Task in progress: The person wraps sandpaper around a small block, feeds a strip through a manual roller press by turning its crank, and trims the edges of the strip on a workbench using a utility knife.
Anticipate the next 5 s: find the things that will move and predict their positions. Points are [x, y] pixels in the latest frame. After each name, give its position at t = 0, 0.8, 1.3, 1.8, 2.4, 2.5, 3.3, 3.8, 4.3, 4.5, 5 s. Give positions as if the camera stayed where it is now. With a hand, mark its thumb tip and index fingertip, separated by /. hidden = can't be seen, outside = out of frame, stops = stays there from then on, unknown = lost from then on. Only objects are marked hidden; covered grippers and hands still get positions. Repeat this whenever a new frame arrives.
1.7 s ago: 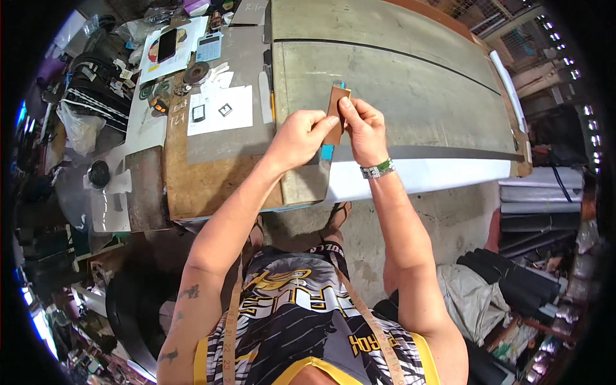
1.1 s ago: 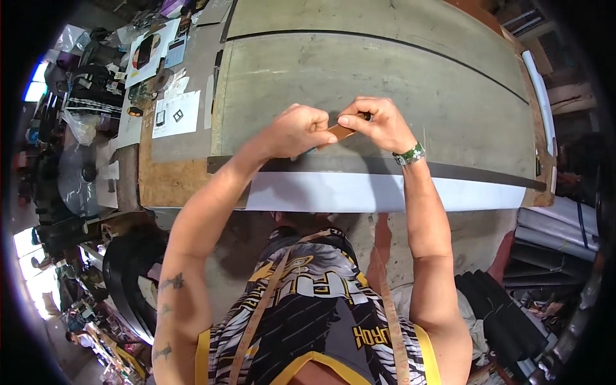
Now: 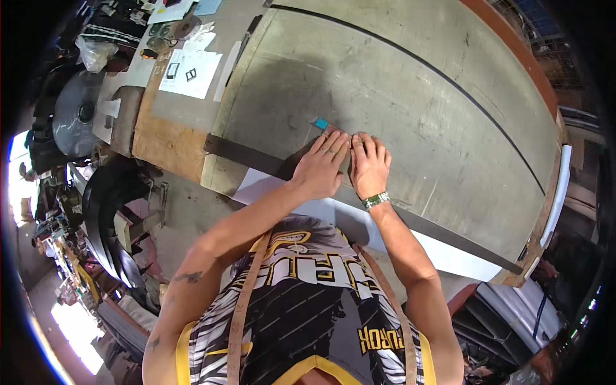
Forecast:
brown leather sheath with teal-taped blade: [347, 141] [282, 210] [154, 329] [153, 358] [141, 355] [139, 354] [119, 333] [89, 305] [68, 269] [61, 257] [50, 218]
left hand: [340, 172]/[345, 142] [275, 192]/[276, 186] [159, 322]/[160, 320] [155, 357]/[156, 358] [142, 353]/[141, 353] [141, 353]/[139, 353] [122, 335]/[124, 334] [92, 306]/[90, 304] [70, 268]/[69, 268] [63, 256]/[62, 255] [50, 218]/[51, 218]
right hand: [354, 152]/[356, 137] [298, 214]/[304, 207] [161, 317]/[161, 312] [152, 351]/[150, 351] [140, 350]/[139, 351] [139, 348]/[138, 349] [116, 331]/[117, 329] [88, 304]/[87, 303] [71, 269]/[70, 267] [65, 255]/[64, 253] [52, 214]/[52, 213]

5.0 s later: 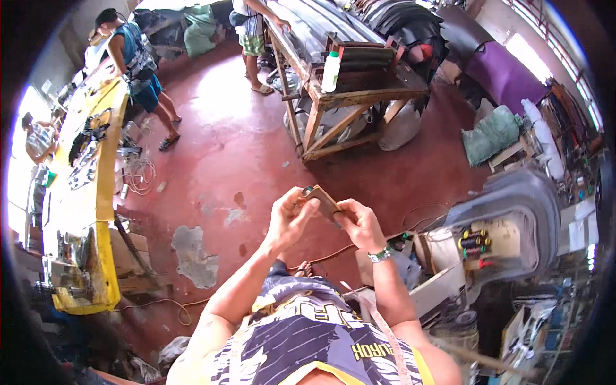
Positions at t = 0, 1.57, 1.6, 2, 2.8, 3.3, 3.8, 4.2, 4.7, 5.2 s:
brown leather sheath with teal-taped blade: [325, 204] [373, 67] [373, 66] [373, 63] [369, 37] stops
metal crank handle: hidden [296, 118] [297, 118] [305, 89] [309, 63] [309, 65] [308, 65] [308, 65] [307, 66] [305, 58]
dark brown wooden board: [364, 48] [364, 48] [364, 48] [364, 48] [355, 45] [364, 28] [385, 15] [359, 38] [357, 39] [362, 18]
left hand: [315, 201]/[314, 199] [300, 127]/[295, 125] [301, 127]/[296, 125] [309, 105]/[302, 102] [296, 64]/[295, 59] [297, 66]/[295, 59] [295, 65]/[294, 59] [296, 66]/[295, 59] [296, 66]/[295, 59] [289, 52]/[288, 47]
right hand: [340, 215]/[337, 208] [372, 74]/[370, 76] [372, 73]/[370, 76] [374, 73]/[372, 76] [363, 46]/[362, 46] [376, 30]/[374, 26] [403, 15]/[402, 10] [371, 38]/[367, 36] [367, 39]/[363, 36] [377, 17]/[374, 12]

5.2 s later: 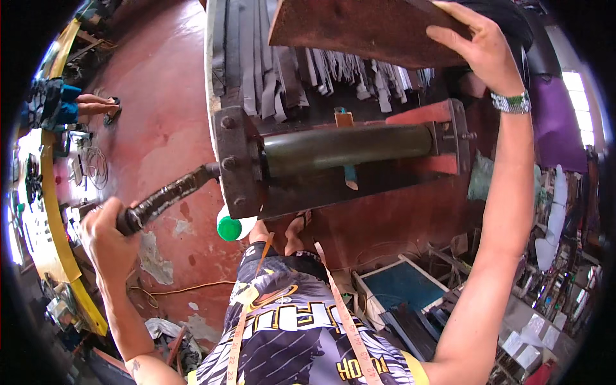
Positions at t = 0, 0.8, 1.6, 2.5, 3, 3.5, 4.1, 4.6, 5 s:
brown leather sheath with teal-taped blade: [347, 146] [347, 146] [347, 146] [347, 146] [347, 146] [347, 146] [351, 182] [364, 267] [325, 378]
metal crank handle: [169, 195] [166, 170] [163, 173] [203, 225] [206, 217] [205, 220] [203, 172] [204, 173] [208, 181]
dark brown wooden board: [371, 27] [390, 46] [389, 49] [330, 84] [334, 108] [352, 118] stops
left hand: [129, 219]/[119, 218] [115, 156]/[110, 147] [122, 142]/[115, 135] [198, 265]/[192, 266] [205, 257]/[200, 258] [206, 253]/[202, 252] [209, 191]/[205, 188] [198, 181]/[193, 155] [226, 248]/[219, 239]
right hand: [429, 32]/[429, 7] [444, 36]/[445, 14] [438, 36]/[436, 14] [368, 75]/[364, 52] [369, 111]/[360, 92] [393, 125]/[391, 105] [338, 188]/[332, 194] [341, 269]/[338, 261] [307, 371]/[306, 360]

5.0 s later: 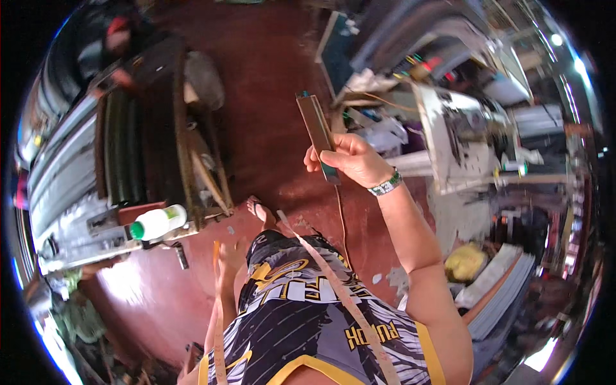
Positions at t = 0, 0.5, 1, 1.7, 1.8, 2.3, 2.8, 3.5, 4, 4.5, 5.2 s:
brown leather sheath with teal-taped blade: [317, 130] [471, 278] [505, 268] [530, 246] [534, 239] [541, 205] [540, 174] [533, 131] [529, 100] [511, 74] [499, 62]
left hand: [244, 240]/[240, 247] [479, 272]/[480, 257] [514, 260]/[508, 262] [466, 231]/[462, 229] [457, 230]/[454, 231] [531, 201]/[529, 201] [539, 170]/[537, 170] [534, 133]/[532, 133] [525, 97]/[524, 97] [507, 74]/[506, 74] [498, 50]/[497, 52]
right hand: [323, 157]/[312, 158] [470, 285]/[459, 289] [505, 276]/[499, 276] [527, 247]/[524, 245] [531, 243]/[528, 240] [539, 210]/[536, 207] [543, 179]/[539, 179] [534, 135]/[534, 136] [528, 103]/[527, 102] [509, 72]/[507, 72] [493, 38]/[492, 40]

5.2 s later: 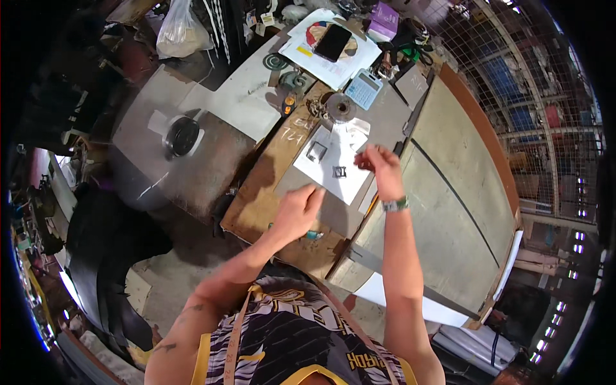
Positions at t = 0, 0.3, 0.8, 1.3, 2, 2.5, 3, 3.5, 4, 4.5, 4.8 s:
brown leather sheath with teal-taped blade: [300, 233] [300, 233] [300, 233] [300, 233] [300, 233] [300, 233] [300, 233] [296, 229] [271, 217] [416, 282] [459, 280]
stack of white printed papers: [330, 49] [330, 49] [333, 50] [325, 30] [326, 24] [323, 48] [331, 52] [340, 56] [348, 61] stops
black smartphone: [333, 42] [333, 42] [333, 42] [343, 22] [346, 23] [328, 42] [335, 45] [342, 49] [349, 52] stops
red and teal handled knife: hidden hidden hidden hidden hidden [290, 172] [272, 229] [372, 327] [380, 344] [446, 329] [462, 324]
left hand: [320, 191]/[311, 196] [320, 73]/[317, 80] [301, 58]/[304, 66] [298, 53]/[299, 51] [320, 59]/[314, 56] [283, 186]/[281, 186] [271, 251]/[274, 245] [285, 228]/[284, 214] [266, 220]/[255, 220] [417, 279]/[411, 276] [459, 276]/[455, 274]
right hand: [367, 146]/[361, 154] [356, 89]/[366, 80] [318, 91]/[318, 51] [347, 49]/[333, 25] [351, 50]/[335, 27] [320, 81]/[306, 52] [317, 172]/[314, 157] [368, 324]/[358, 318] [383, 350]/[371, 347] [444, 333]/[442, 330] [460, 329]/[462, 324]

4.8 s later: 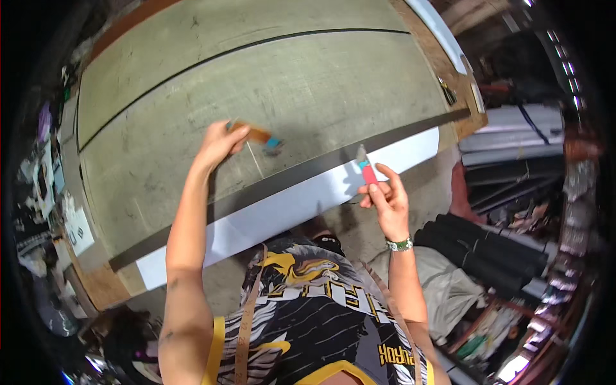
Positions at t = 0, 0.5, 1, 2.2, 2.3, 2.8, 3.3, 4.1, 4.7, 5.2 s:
brown leather sheath with teal-taped blade: [253, 133] [282, 98] [291, 102] stops
red and teal handled knife: [368, 171] [388, 103] [371, 86] [330, 100] stops
left hand: [245, 130]/[242, 135] [277, 107]/[258, 94] [299, 110]/[278, 97] [302, 109]/[290, 105] [303, 109]/[290, 106] [303, 109]/[291, 105] [305, 108]/[297, 105] stops
right hand: [371, 184]/[373, 168] [385, 120]/[384, 105] [368, 88]/[369, 89] [330, 101]/[324, 98] [330, 102]/[324, 99] [331, 102]/[324, 99] [330, 105]/[327, 102] [329, 104]/[325, 100] stops

